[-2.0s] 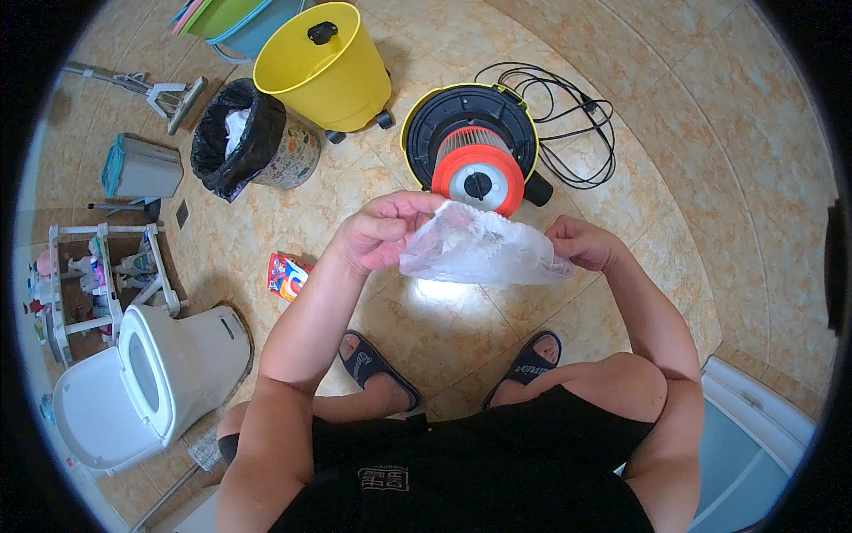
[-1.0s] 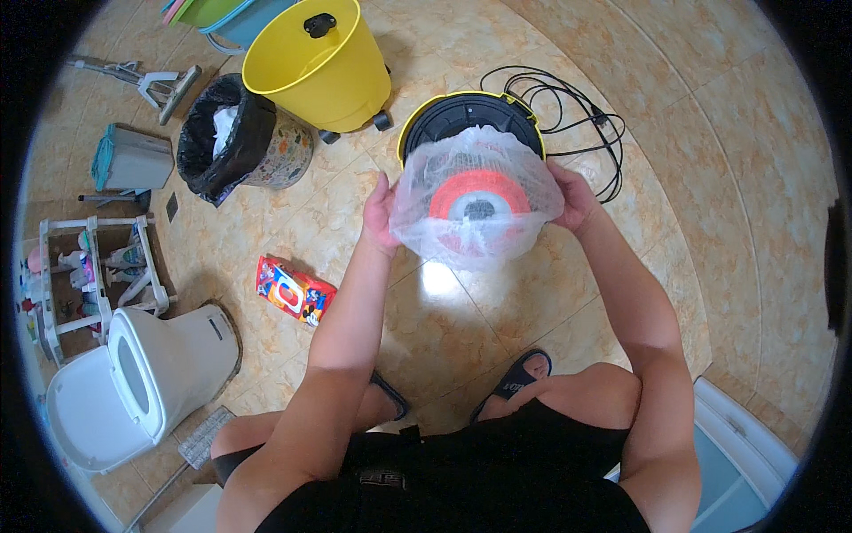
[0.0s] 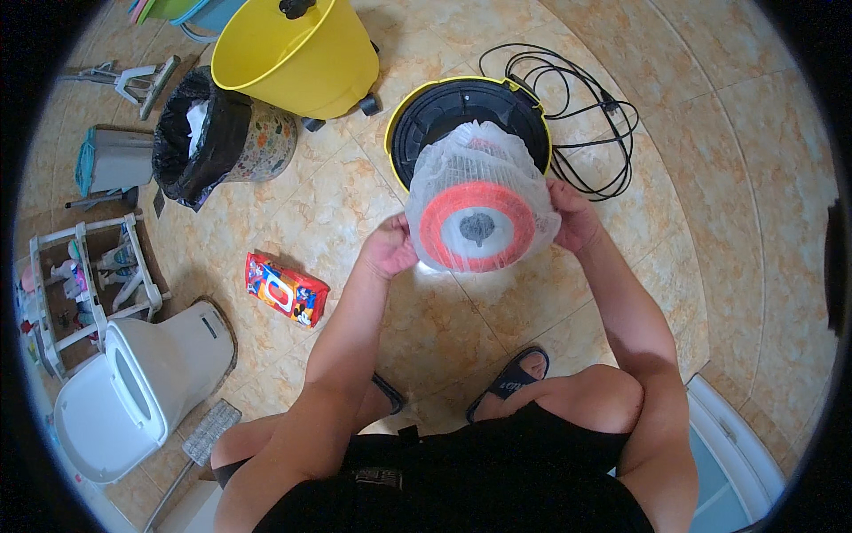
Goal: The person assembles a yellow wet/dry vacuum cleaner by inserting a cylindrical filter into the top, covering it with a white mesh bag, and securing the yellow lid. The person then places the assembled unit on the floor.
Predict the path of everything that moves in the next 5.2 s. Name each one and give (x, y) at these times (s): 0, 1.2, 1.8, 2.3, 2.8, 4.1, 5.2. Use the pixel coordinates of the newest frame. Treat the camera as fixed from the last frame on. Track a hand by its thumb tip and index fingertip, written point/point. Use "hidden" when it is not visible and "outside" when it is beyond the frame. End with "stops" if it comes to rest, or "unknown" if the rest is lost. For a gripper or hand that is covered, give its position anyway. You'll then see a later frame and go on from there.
white mesh filter cover: (479, 197) (468, 180) (477, 186) (483, 190) (481, 190) (515, 210) (489, 178)
left hand: (403, 218)/(429, 206) (418, 136)/(424, 133) (415, 157)/(416, 161) (433, 149)/(432, 155) (435, 159)/(416, 171) (457, 249)/(469, 234) (423, 166)/(423, 164)
right hand: (558, 187)/(526, 179) (515, 127)/(518, 124) (532, 159)/(534, 153) (530, 131)/(528, 144) (539, 137)/(549, 141) (536, 199)/(523, 191) (523, 159)/(523, 159)

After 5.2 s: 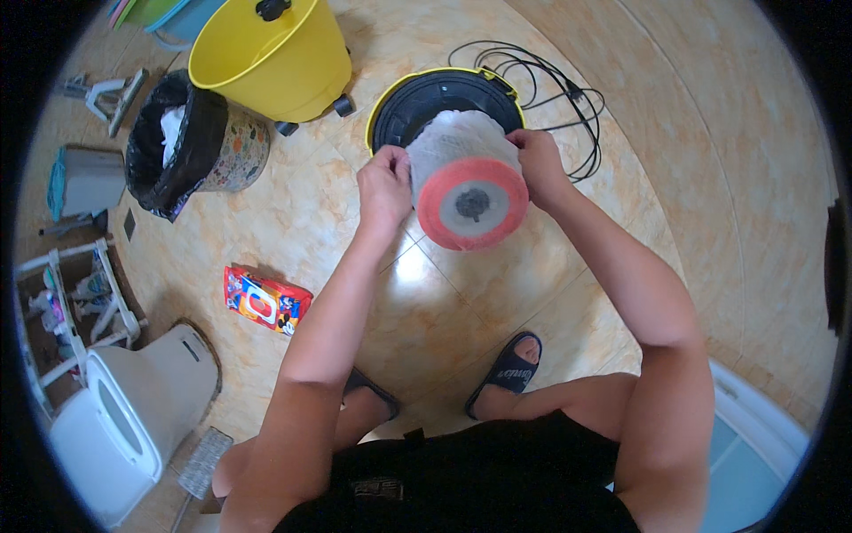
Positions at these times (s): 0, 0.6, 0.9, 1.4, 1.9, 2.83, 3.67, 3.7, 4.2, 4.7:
yellow and black vacuum lid with filter: (451, 140) (428, 141) (427, 148) (426, 145) (432, 165) (432, 165) (432, 165) (432, 165) (432, 162) (407, 183)
white mesh filter cover: (465, 168) (405, 166) (398, 155) (412, 82) (416, 86) (383, 110) (380, 112) (379, 112) (392, 104) (411, 118)
left hand: (400, 160)/(400, 159) (350, 136)/(350, 125) (368, 135)/(382, 130) (354, 145)/(362, 152) (391, 134)/(381, 126) (382, 174)/(371, 169) (393, 172)/(387, 173) (393, 174)/(386, 175) (385, 167)/(382, 171) (363, 154)/(365, 148)
right hand: (497, 147)/(496, 148) (492, 203)/(505, 160) (509, 212)/(512, 182) (516, 215)/(515, 180) (476, 138)/(477, 128) (399, 165)/(405, 159) (392, 152)/(401, 150) (394, 149)/(401, 146) (456, 108)/(450, 97) (459, 202)/(456, 175)

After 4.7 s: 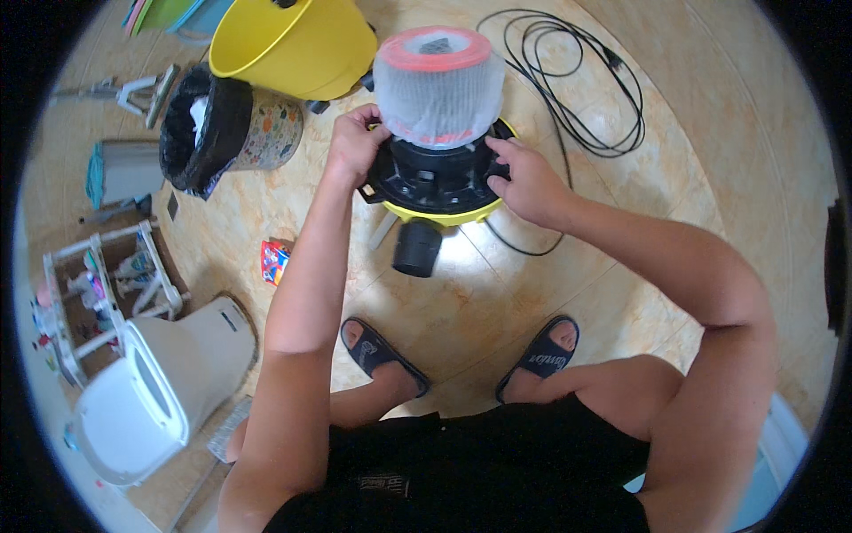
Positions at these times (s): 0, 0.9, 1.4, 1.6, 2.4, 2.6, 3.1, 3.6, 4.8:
white mesh filter cover: (438, 91) (404, 88) (407, 88) (411, 86) (418, 88) (426, 90) (436, 89) (433, 104) (421, 92)
left hand: (392, 129)/(394, 122) (371, 127)/(373, 110) (361, 129)/(367, 116) (375, 129)/(377, 112) (339, 128)/(340, 129) (315, 139)/(313, 138) (321, 142)/(338, 128) (336, 157)/(347, 138) (385, 129)/(385, 124)
right hand: (490, 176)/(488, 148) (471, 109)/(466, 101) (485, 115)/(481, 111) (477, 113)/(473, 103) (507, 112)/(504, 114) (535, 110)/(528, 109) (557, 118)/(544, 114) (539, 125)/(526, 117) (480, 114)/(478, 102)

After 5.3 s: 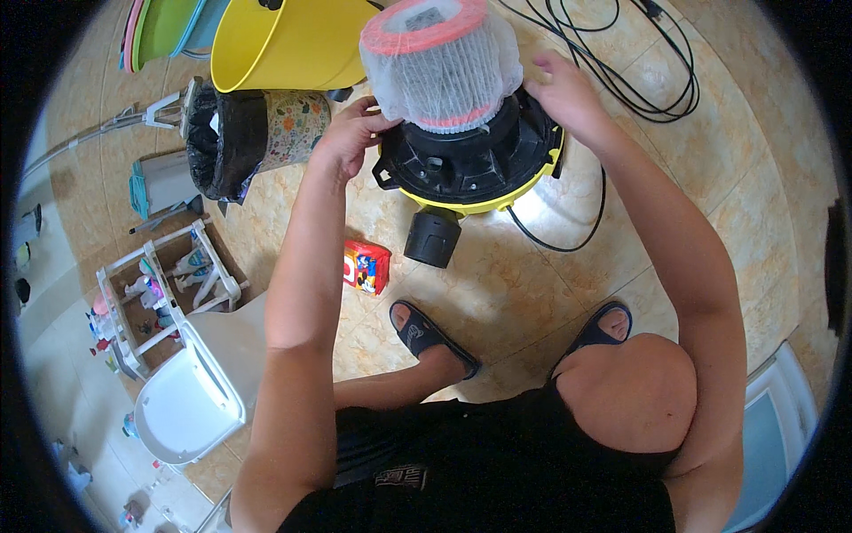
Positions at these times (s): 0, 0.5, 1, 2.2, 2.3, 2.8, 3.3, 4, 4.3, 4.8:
yellow and black vacuum lid with filter: (461, 136) (470, 131) (548, 177) (530, 184) stops
white mesh filter cover: (441, 64) (462, 74) (598, 240) (573, 243) stops
white mesh filter cover: hidden hidden hidden (410, 192) (410, 192) (427, 192) (386, 159) (521, 100) (559, 100) (584, 126)
left hand: (398, 117)/(390, 104) (392, 119)/(391, 112) (454, 203)/(428, 143) (516, 253)/(513, 232) (516, 255)/(515, 236) (431, 206)/(423, 188) (396, 178)/(394, 166) (517, 110)/(507, 102) (549, 103)/(542, 103) (545, 104)/(538, 105)
right hand: (529, 82)/(537, 64) (542, 121)/(536, 118) (598, 152)/(593, 121) (599, 166)/(598, 158) (595, 165)/(594, 157) (663, 157)/(668, 148) (627, 190)/(616, 163) (543, 115)/(537, 116) (574, 115)/(569, 118) (604, 116)/(604, 112)

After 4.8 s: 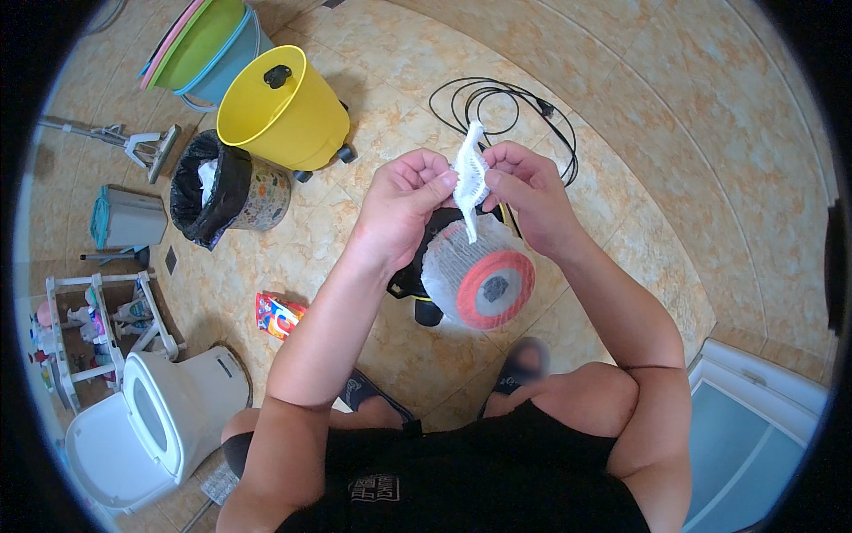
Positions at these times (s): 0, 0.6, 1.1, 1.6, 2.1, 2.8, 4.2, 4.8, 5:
white mesh filter cover: (470, 179) (466, 176) (519, 240) (450, 197) (527, 267) (480, 375) (478, 263) (525, 227) (493, 286)
left hand: (454, 173)/(451, 174) (365, 149)/(392, 136) (386, 275)/(421, 235) (194, 204)/(328, 86) (379, 309)/(429, 306) (494, 370)/(500, 391) (423, 170)/(487, 192) (380, 76)/(463, 91) (399, 162)/(465, 192)
right hand: (483, 177)/(483, 176) (553, 145)/(530, 136) (665, 210)/(640, 198) (595, 207)/(577, 205) (649, 181)/(623, 171) (520, 363)/(515, 357) (592, 266)/(561, 274) (655, 332)/(637, 256) (591, 337)/(576, 287)

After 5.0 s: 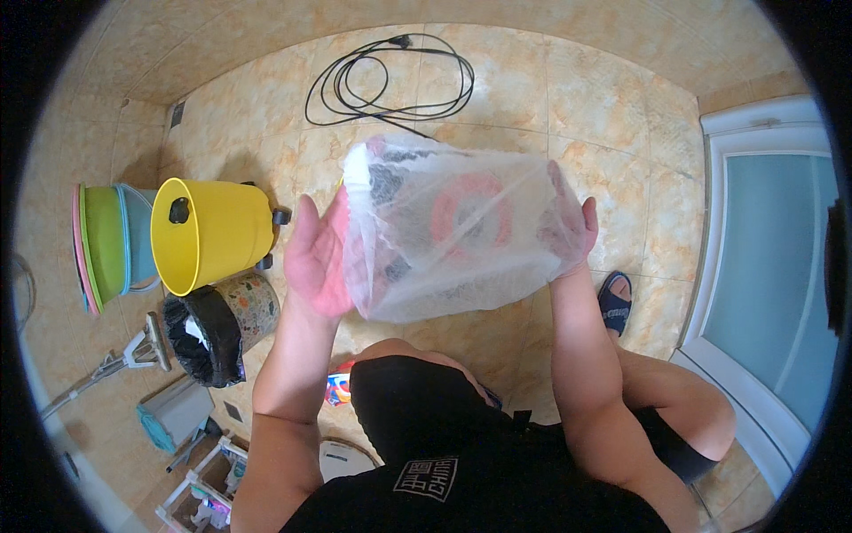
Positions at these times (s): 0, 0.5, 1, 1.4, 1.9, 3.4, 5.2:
white mesh filter cover: (459, 227) (434, 224) (438, 237) (424, 226) (427, 223) (448, 215) (445, 232)
left hand: (291, 198)/(365, 171) (315, 206)/(370, 193) (327, 234)/(378, 219) (338, 207)/(366, 188) (349, 196)/(357, 181) (394, 248)/(384, 241) (375, 217)/(374, 208)
right hand: (595, 195)/(547, 163) (510, 186)/(480, 180) (524, 223)/(481, 213) (480, 175)/(468, 170) (457, 160)/(454, 157) (499, 206)/(484, 199) (475, 176)/(484, 168)

